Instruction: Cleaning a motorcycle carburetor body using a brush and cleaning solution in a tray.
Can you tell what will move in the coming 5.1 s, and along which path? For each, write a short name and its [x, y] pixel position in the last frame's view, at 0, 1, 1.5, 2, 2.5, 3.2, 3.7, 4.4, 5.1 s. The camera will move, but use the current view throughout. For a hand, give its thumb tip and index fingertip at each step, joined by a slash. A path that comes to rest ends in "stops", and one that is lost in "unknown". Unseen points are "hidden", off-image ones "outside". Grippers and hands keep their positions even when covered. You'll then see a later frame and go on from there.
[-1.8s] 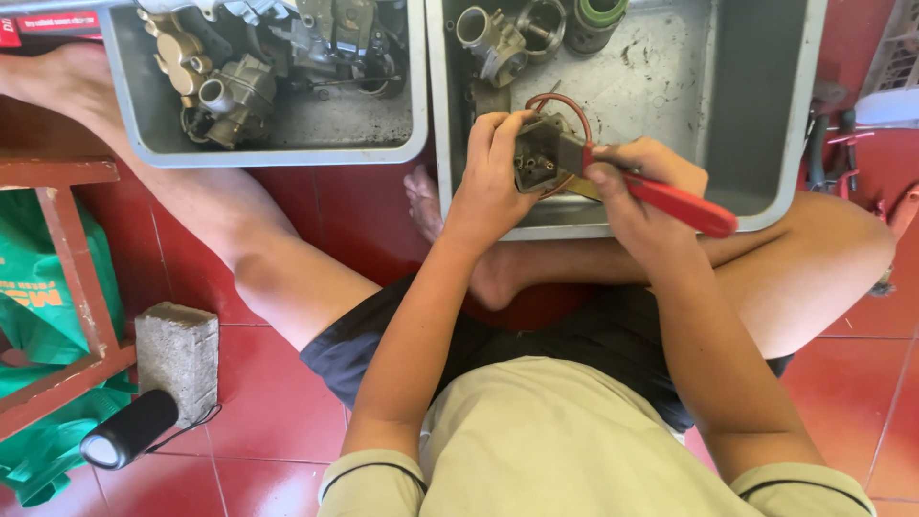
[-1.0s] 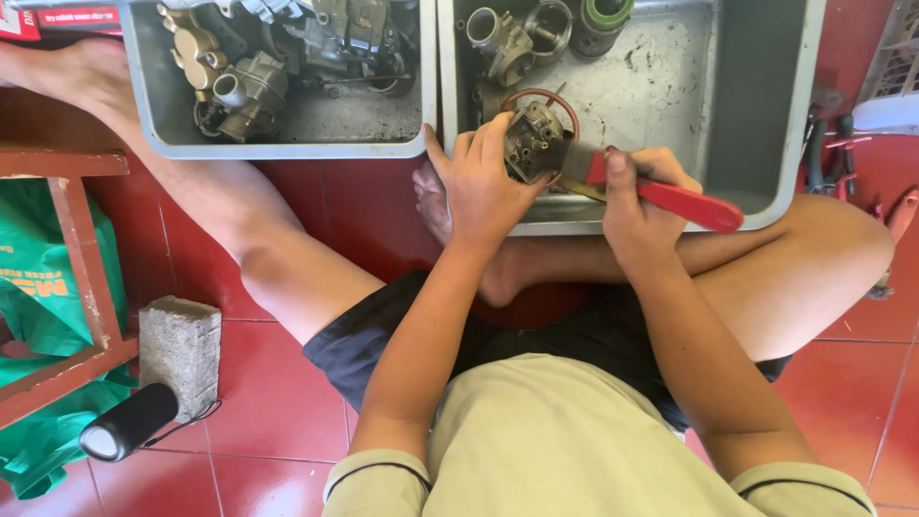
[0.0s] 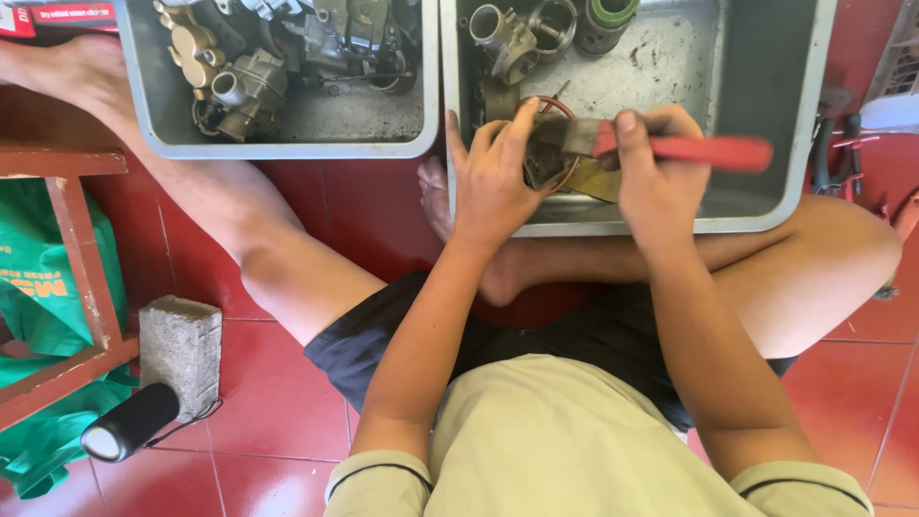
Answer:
red-handled paintbrush: [649, 145] [694, 137] [717, 150] [724, 147] [657, 182] [659, 155] [651, 161] [679, 150] [688, 176]
red rubber hose: [566, 115] [604, 151] [613, 106] [626, 102] [619, 79] [616, 72] [622, 78] [624, 77] [625, 87]
left hand: [565, 168]/[534, 97] [582, 175]/[533, 117] [580, 184]/[535, 124] [572, 181]/[530, 121] [549, 171]/[517, 124] [553, 168]/[513, 122] [554, 170]/[519, 127] [554, 168]/[515, 118] [542, 165]/[518, 113]
right hand: [628, 111]/[624, 139] [695, 104]/[682, 115] [711, 113]/[698, 123] [726, 102]/[694, 127] [610, 147]/[633, 182] [628, 134]/[634, 145] [616, 138]/[626, 164] [666, 135]/[671, 143] [676, 156]/[663, 168]

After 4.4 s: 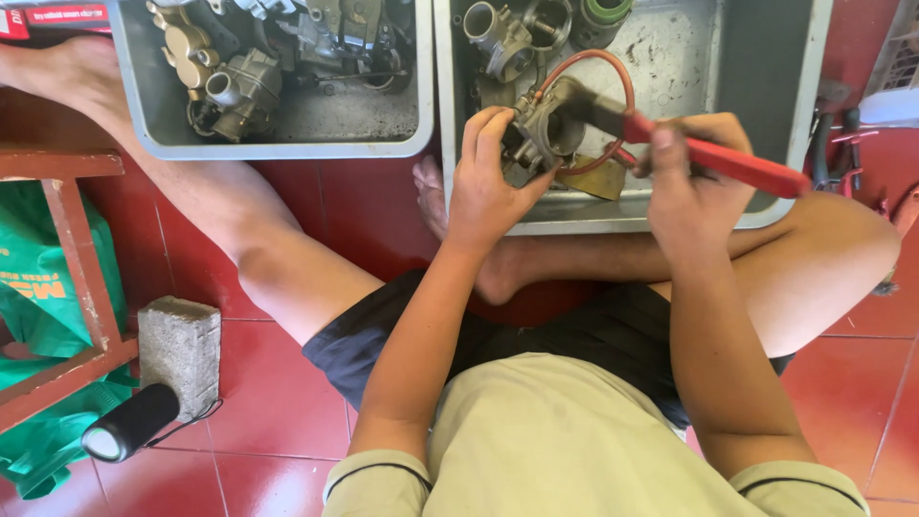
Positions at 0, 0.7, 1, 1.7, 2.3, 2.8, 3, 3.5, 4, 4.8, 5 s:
metal carburetor body: [543, 132] [543, 133] [541, 133] [522, 120] [504, 104] [530, 127] [540, 131] [563, 142] [568, 153] [562, 150] [559, 150]
red-handled paintbrush: [678, 144] [687, 171] [693, 139] [589, 172] [622, 173] [687, 117] [734, 94] [688, 107] [671, 115] [622, 118] [610, 124]
red rubber hose: [622, 70] [623, 81] [628, 114] [570, 60] [576, 55] [615, 23] [673, 15] [626, 88] [647, 189] [633, 184] [629, 183]
left hand: [552, 163]/[512, 113] [540, 161]/[515, 108] [540, 163]/[518, 116] [547, 143]/[485, 110] [527, 129]/[473, 96] [544, 155]/[501, 106] [537, 153]/[523, 131] [557, 170]/[547, 141] [535, 173]/[557, 136] [530, 169]/[555, 139] [525, 170]/[551, 134]
right hand: [664, 129]/[669, 137] [675, 150]/[662, 162] [682, 132]/[693, 124] [548, 168]/[550, 160] [619, 134]/[590, 167] [660, 104]/[654, 105] [719, 65]/[725, 75] [633, 86]/[634, 73] [622, 117]/[598, 127] [607, 114]/[607, 101] [602, 133]/[595, 128]

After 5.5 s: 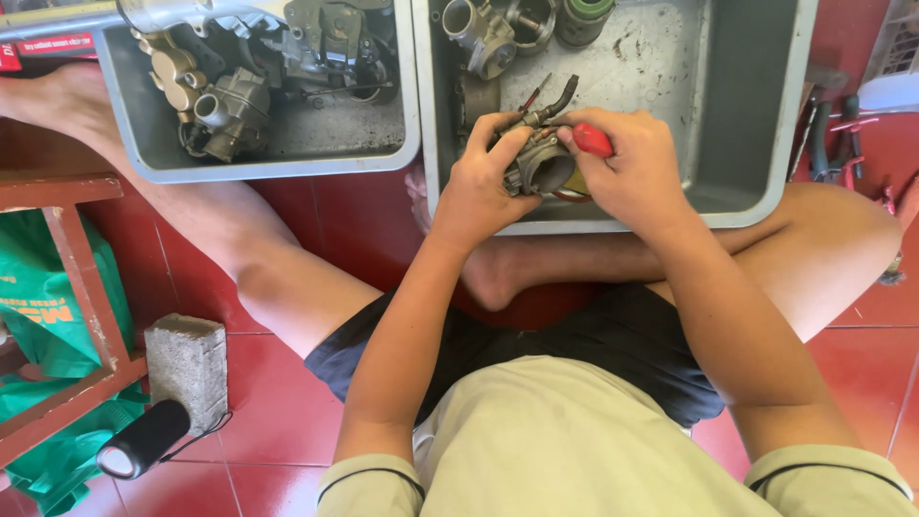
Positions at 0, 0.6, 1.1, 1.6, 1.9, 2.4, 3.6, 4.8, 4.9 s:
metal carburetor body: [537, 161] [533, 149] [542, 158] [527, 142] [541, 161] [516, 142] [512, 154] [381, 168] [423, 163]
red-handled paintbrush: [595, 142] [611, 116] [622, 108] [607, 127] [632, 120] [724, 74] [655, 132] [506, 164] [540, 179]
red rubber hose: [577, 198] [611, 189] [641, 180] [633, 189] [628, 194] [608, 142] [613, 89] [383, 108] [383, 108]
left hand: [533, 189]/[535, 134] [518, 174]/[537, 137] [515, 176]/[536, 153] [526, 168]/[525, 147] [538, 187]/[535, 148] [523, 180]/[499, 120] [522, 192]/[505, 120] [418, 200]/[374, 157] [458, 200]/[406, 151]
right hand: [563, 133]/[557, 132] [602, 130]/[585, 149] [574, 142]/[562, 141] [606, 130]/[584, 152] [579, 138]/[565, 135] [652, 64]/[645, 59] [607, 138]/[602, 118] [465, 150]/[454, 133] [486, 162]/[478, 133]

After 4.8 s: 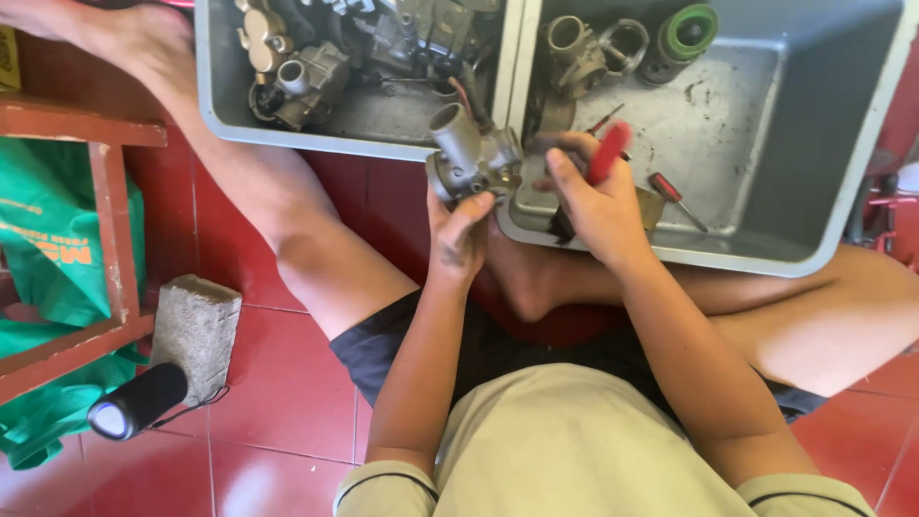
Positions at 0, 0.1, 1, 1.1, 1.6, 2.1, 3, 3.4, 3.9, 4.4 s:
metal carburetor body: [474, 158] [513, 160] [634, 167] [641, 167] [640, 150] [698, 143] [637, 172] [657, 117] [631, 105] [616, 105]
red-handled paintbrush: [592, 175] [626, 194] [734, 232] [740, 240] [707, 209] [727, 228] [676, 223] [872, 175] [770, 142] [735, 144]
left hand: [504, 194]/[468, 146] [540, 202]/[499, 146] [581, 177]/[575, 137] [588, 168]/[582, 127] [601, 124]/[618, 122] [691, 84]/[686, 81] [620, 139]/[617, 130] [654, 89]/[629, 75] [613, 67]/[620, 66] [591, 74]/[605, 81]
right hand: [554, 155]/[545, 138] [578, 169]/[571, 141] [695, 199]/[700, 196] [704, 202]/[704, 198] [685, 163]/[684, 181] [725, 178]/[712, 181] [648, 190]/[636, 198] outside/[807, 135] [730, 111]/[728, 153] [706, 108]/[700, 154]

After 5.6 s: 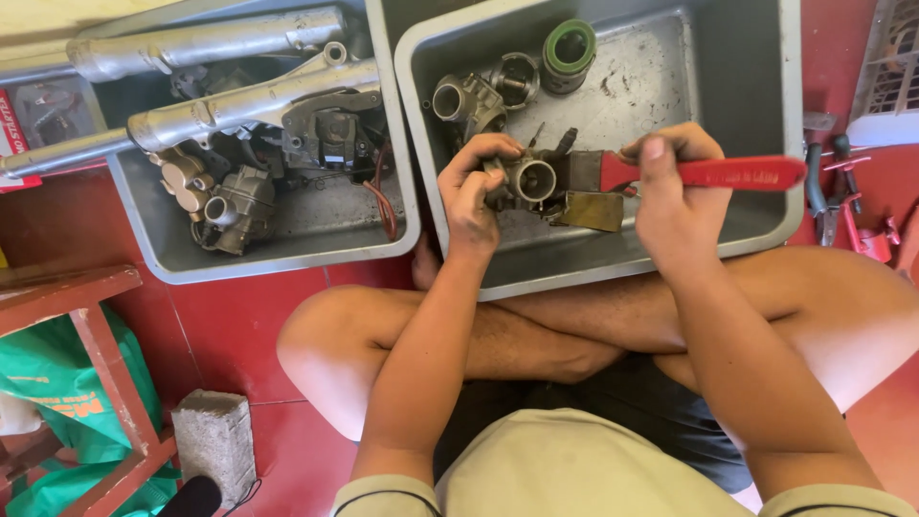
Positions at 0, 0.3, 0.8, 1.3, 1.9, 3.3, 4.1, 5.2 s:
metal carburetor body: [523, 178] [513, 182] [525, 183] [533, 189] [521, 180] [504, 141] stops
red-handled paintbrush: [672, 172] [658, 210] [659, 190] [672, 166] [708, 169] [686, 174] [644, 209] [666, 189]
left hand: [504, 174]/[516, 151] [489, 184]/[502, 164] [507, 185]/[522, 167] [512, 184]/[530, 166] [485, 145]/[518, 144] [462, 125]/[527, 121] [465, 134]/[538, 124] [492, 148]/[523, 132]
right hand: [654, 135]/[633, 160] [636, 186]/[628, 200] [615, 167]/[623, 189] [656, 129]/[652, 168] [734, 124]/[711, 146] [694, 151]/[652, 162] [614, 177]/[600, 199] [685, 187]/[677, 182]

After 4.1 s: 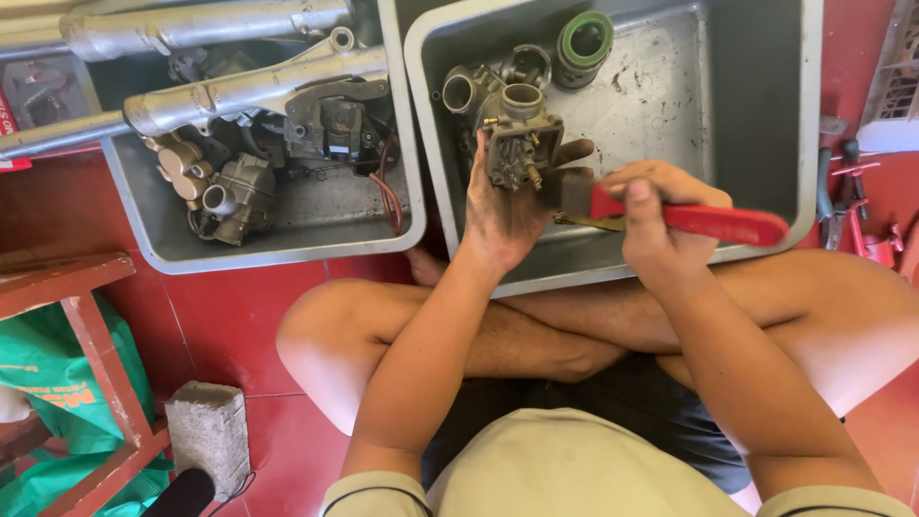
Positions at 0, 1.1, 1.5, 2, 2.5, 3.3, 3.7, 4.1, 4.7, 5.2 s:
metal carburetor body: [520, 139] [523, 141] [526, 137] [511, 135] [511, 136] [532, 148] [529, 168] [509, 175] [530, 182] [528, 190]
red-handled paintbrush: [661, 213] [686, 194] [677, 192] [663, 205] [649, 229] [710, 170] [716, 186] [691, 191] [698, 163] [719, 222]
left hand: [476, 130]/[551, 122] [506, 146]/[537, 130] [516, 147]/[480, 140] [492, 136]/[467, 136] [482, 129]/[513, 127] [518, 159]/[514, 111] [497, 154]/[519, 124] [467, 151]/[517, 131] [496, 151]/[528, 136] [499, 143]/[528, 140]
right hand: [632, 180]/[615, 202] [707, 192]/[697, 187] [664, 157]/[635, 182] [651, 182]/[636, 205] [630, 226]/[621, 212] [728, 129]/[694, 159] [714, 145]/[694, 175] [704, 161]/[673, 176] [744, 143]/[694, 149] [709, 198]/[672, 222]

